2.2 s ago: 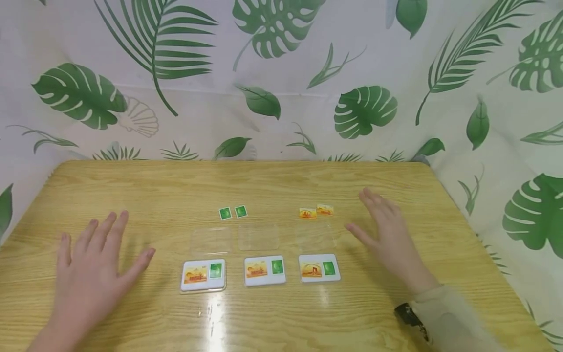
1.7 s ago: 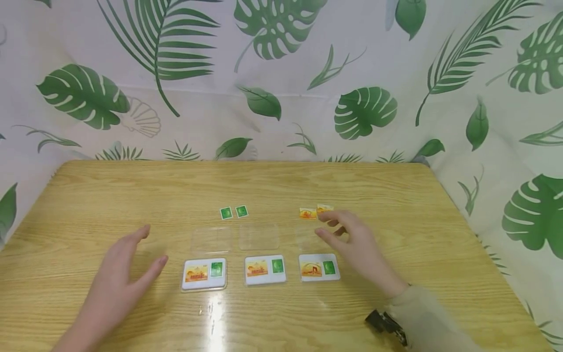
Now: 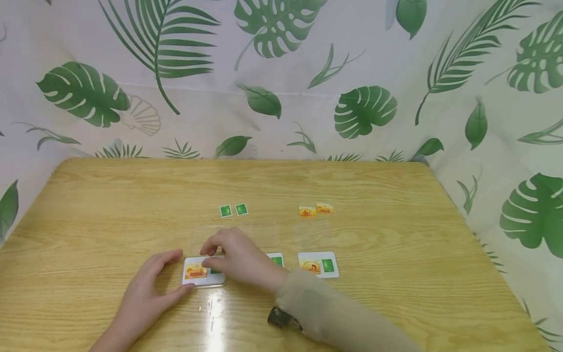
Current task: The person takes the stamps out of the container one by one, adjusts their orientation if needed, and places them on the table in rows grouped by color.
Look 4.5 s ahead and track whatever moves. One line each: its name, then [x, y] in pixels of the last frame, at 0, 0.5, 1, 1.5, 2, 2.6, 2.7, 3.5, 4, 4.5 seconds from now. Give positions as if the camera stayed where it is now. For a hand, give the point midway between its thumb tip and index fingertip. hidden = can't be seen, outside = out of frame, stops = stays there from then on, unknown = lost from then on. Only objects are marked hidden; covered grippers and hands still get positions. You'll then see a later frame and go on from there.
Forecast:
orange and yellow stamp: [196, 271] [196, 270] [197, 270] [196, 267] [197, 263] [196, 262] [196, 262] [201, 260] [223, 249] [247, 237]
right hand: [217, 254] [218, 257] [220, 259] [219, 258] [219, 255] [218, 252] [218, 252] [221, 249] [241, 238] [263, 227]

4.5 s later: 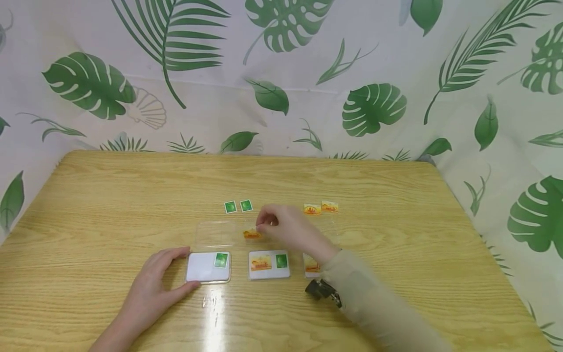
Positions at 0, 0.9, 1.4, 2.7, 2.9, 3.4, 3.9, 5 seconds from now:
orange and yellow stamp: [253, 234] [288, 210] [293, 205] stops
right hand: [268, 224] [299, 202] [306, 200] [305, 199] [296, 201] [262, 230] [238, 246] [233, 252]

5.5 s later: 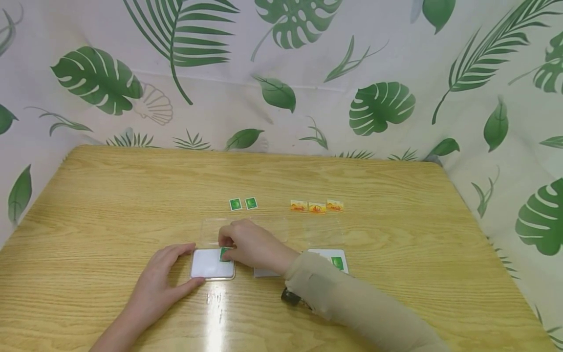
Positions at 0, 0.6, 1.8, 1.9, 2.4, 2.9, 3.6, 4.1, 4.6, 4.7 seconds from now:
green stamp: [226, 254] [232, 249] [264, 205] stops
right hand: [237, 247] [240, 238] [269, 197] [270, 195] [271, 195] [271, 195] [273, 200] [276, 214] [279, 232] [280, 236]

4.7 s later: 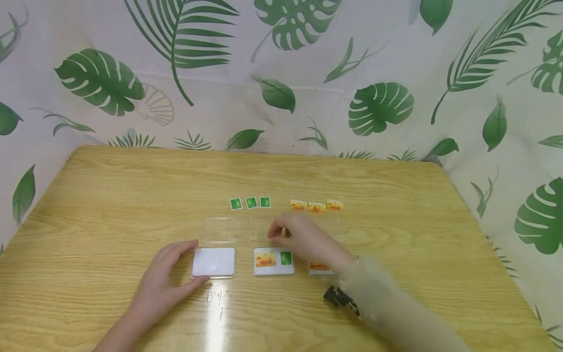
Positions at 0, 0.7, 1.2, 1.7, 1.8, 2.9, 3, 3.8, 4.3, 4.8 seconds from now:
orange and yellow stamp: [266, 259] [266, 259] [266, 259] [266, 259] [266, 259] [267, 255] [267, 256] [280, 245] [325, 219] [347, 209]
left hand: [218, 254] [256, 254] [272, 250] stops
right hand: [280, 235] [280, 247] [280, 249] [280, 249] [279, 250] [280, 246] [280, 246] [294, 231] [334, 210] [355, 200]

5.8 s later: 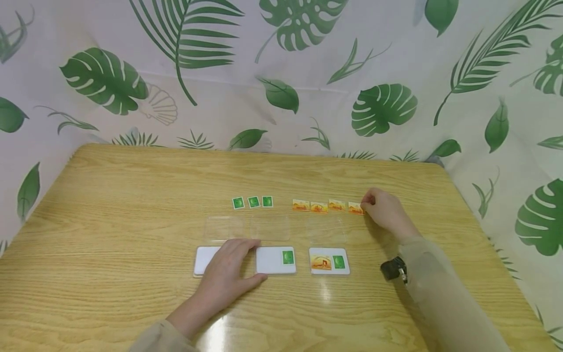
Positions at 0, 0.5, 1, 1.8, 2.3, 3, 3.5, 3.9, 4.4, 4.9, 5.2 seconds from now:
green stamp: [288, 257] [288, 257] [288, 257] [288, 257] [288, 257] [288, 255] [288, 254] [288, 251] [288, 246] [276, 226] [268, 212]
right hand: [364, 202] [365, 202] [365, 201] [322, 221] [298, 243] [295, 249] [295, 247] [294, 246] [295, 240] [286, 219] [278, 205]

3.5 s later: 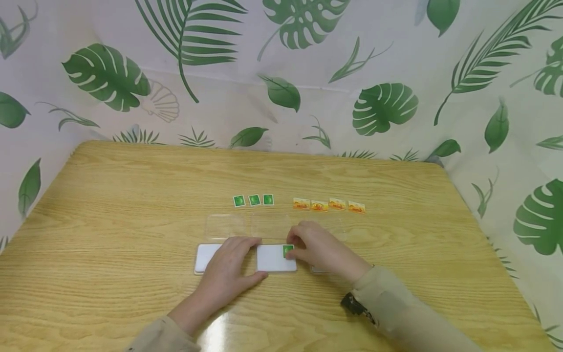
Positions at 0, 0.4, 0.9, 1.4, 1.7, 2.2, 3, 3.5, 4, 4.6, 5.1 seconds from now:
green stamp: [289, 251] [289, 248] [289, 244] [277, 223] [269, 210] [250, 198] [228, 198] [225, 201] stops
right hand: [296, 245] [295, 244] [295, 238] [286, 218] [279, 203] [261, 191] [242, 192] [239, 195] [239, 195] [255, 196] [280, 207]

